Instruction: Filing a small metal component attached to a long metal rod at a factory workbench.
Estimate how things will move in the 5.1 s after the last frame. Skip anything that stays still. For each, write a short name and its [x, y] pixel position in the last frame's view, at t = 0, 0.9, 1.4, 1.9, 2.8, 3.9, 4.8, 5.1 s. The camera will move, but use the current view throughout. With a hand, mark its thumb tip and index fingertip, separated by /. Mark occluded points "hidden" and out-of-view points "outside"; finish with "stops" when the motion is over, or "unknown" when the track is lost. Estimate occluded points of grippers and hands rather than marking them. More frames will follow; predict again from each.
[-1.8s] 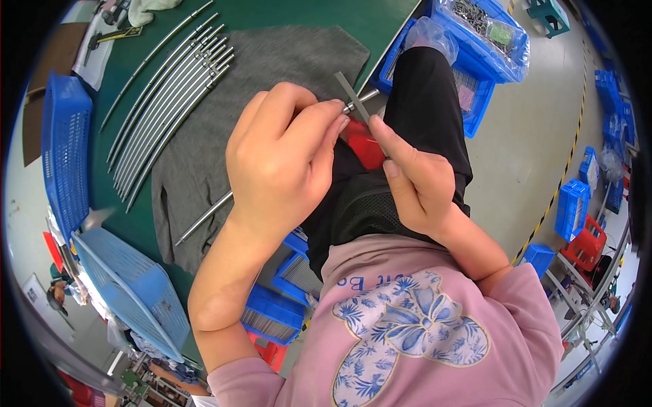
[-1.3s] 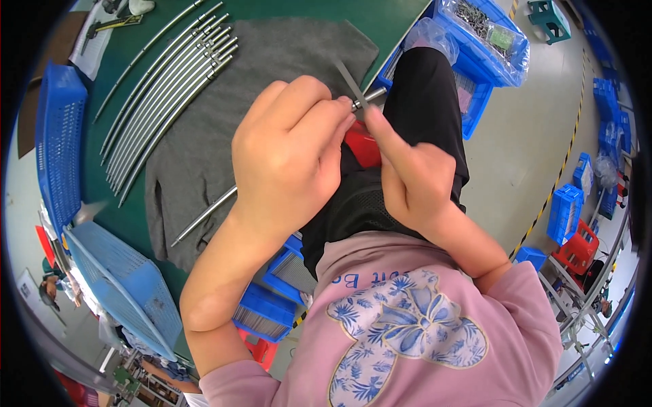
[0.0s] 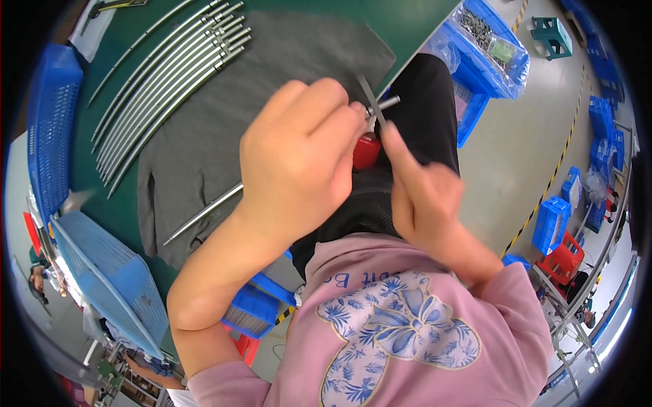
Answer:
long steel rod with collar: [234, 190] [234, 195] [232, 194] [230, 192] [236, 189] [225, 198] stops
flat gray metal file: [375, 107] [374, 103] [374, 100] [383, 95] [397, 91] [420, 62] [415, 85] [380, 114]
left hand: [348, 128]/[355, 119] [349, 130]/[355, 121] [350, 119]/[349, 121] [350, 118]/[349, 119] [355, 121]/[356, 120] [340, 135]/[347, 123] stops
right hand: [400, 171]/[382, 125] [387, 160]/[374, 123] [375, 140]/[362, 119] [355, 124]/[354, 110] [411, 156]/[399, 113] [403, 119]/[421, 67] [399, 141]/[415, 89] [392, 182]/[388, 133]

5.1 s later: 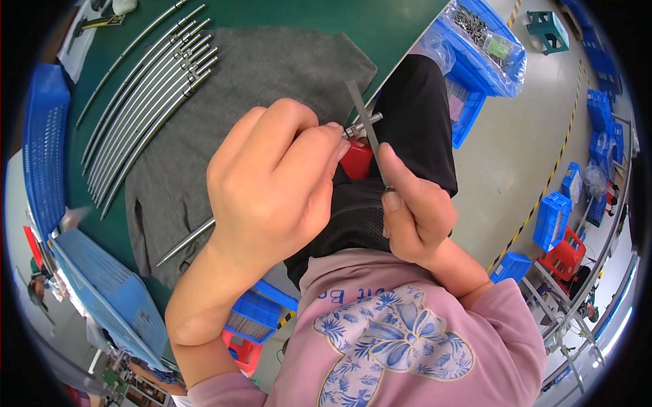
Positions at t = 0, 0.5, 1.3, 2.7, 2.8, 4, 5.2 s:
long steel rod with collar: [208, 224] [212, 223] [215, 220] [224, 216] [223, 218] stops
flat gray metal file: [368, 125] [341, 96] [349, 102] [379, 136] [370, 120] [369, 142] [343, 93]
left hand: [325, 152]/[331, 135] [326, 151]/[335, 135] [331, 140]/[334, 139] [336, 135]/[334, 138] stops
right hand: [383, 195]/[376, 147] [379, 180]/[362, 131] [393, 198]/[368, 146] [414, 191]/[386, 152] [416, 192]/[388, 154] [375, 185]/[360, 155] [407, 183]/[372, 136]

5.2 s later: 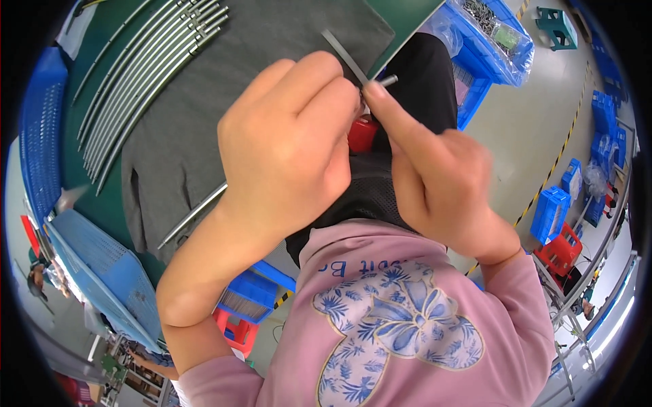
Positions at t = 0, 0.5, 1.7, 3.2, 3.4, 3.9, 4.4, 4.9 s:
long steel rod with collar: [220, 190] [218, 192] [192, 211] [212, 149] [227, 150] [188, 176] [209, 168] [218, 167]
flat gray metal file: [351, 63] [358, 67] [410, 106] [394, 67] [417, 62] [434, 67] [384, 88] [376, 95]
left hand: [344, 104]/[343, 106] [342, 104]/[338, 113] [325, 105]/[327, 99] [121, 200]/[126, 182] [131, 213]/[139, 188] [319, 126]/[319, 119] [329, 101]/[332, 83] [343, 104]/[340, 99]
right hand: [414, 157]/[382, 106] [385, 142]/[362, 98] [393, 152]/[411, 112] [354, 92]/[341, 84] [380, 85]/[362, 75] [436, 126]/[407, 96] [388, 156]/[392, 105] [396, 165]/[387, 116]

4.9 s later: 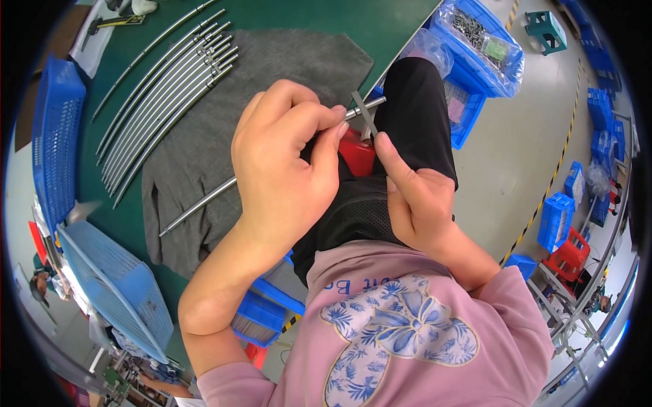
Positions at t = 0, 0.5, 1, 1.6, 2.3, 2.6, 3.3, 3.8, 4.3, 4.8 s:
flat gray metal file: [368, 118] [361, 108] [358, 94] [371, 120] [373, 125] [368, 106] [373, 127] [378, 125] [373, 131] [365, 118]
right hand: [391, 182]/[377, 136] [395, 184]/[369, 135] [395, 176]/[371, 128] [386, 176]/[372, 136] [381, 170]/[366, 137] [392, 173]/[368, 129] [392, 189]/[372, 147] [411, 187]/[390, 149] [385, 185]/[365, 149] [369, 156]/[352, 129]

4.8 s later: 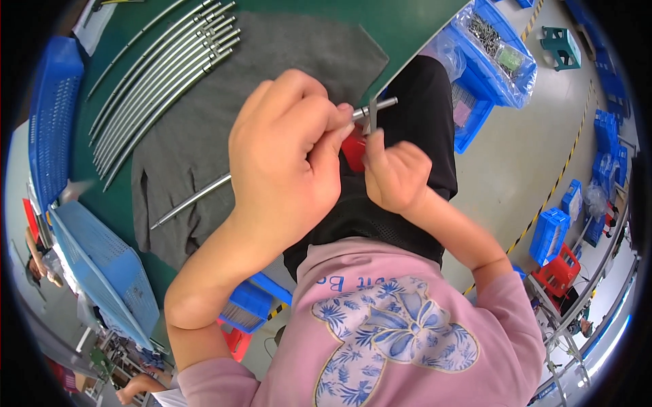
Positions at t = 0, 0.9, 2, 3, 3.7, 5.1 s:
long steel rod with collar: [225, 181] [225, 180] [210, 188] [217, 190] [235, 189] [232, 196]
flat gray metal file: [373, 116] [373, 100] [393, 157] [379, 128] [381, 122] [362, 74]
right hand: [373, 155]/[358, 127] [391, 174]/[371, 126] [399, 197]/[394, 174] [387, 184]/[380, 153] [399, 179]/[378, 137] [392, 167]/[365, 120]

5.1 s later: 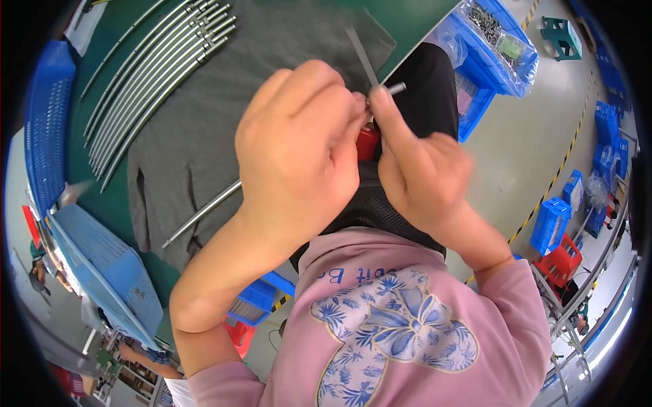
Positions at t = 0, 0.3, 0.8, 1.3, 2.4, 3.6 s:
flat gray metal file: [365, 61] [383, 107] [387, 111] [393, 113] [379, 93] [384, 79]
right hand: [397, 154]/[370, 106] [380, 153]/[365, 122] [392, 151]/[377, 125] [421, 178]/[395, 128] [412, 175]/[392, 132] [393, 138]/[377, 104]

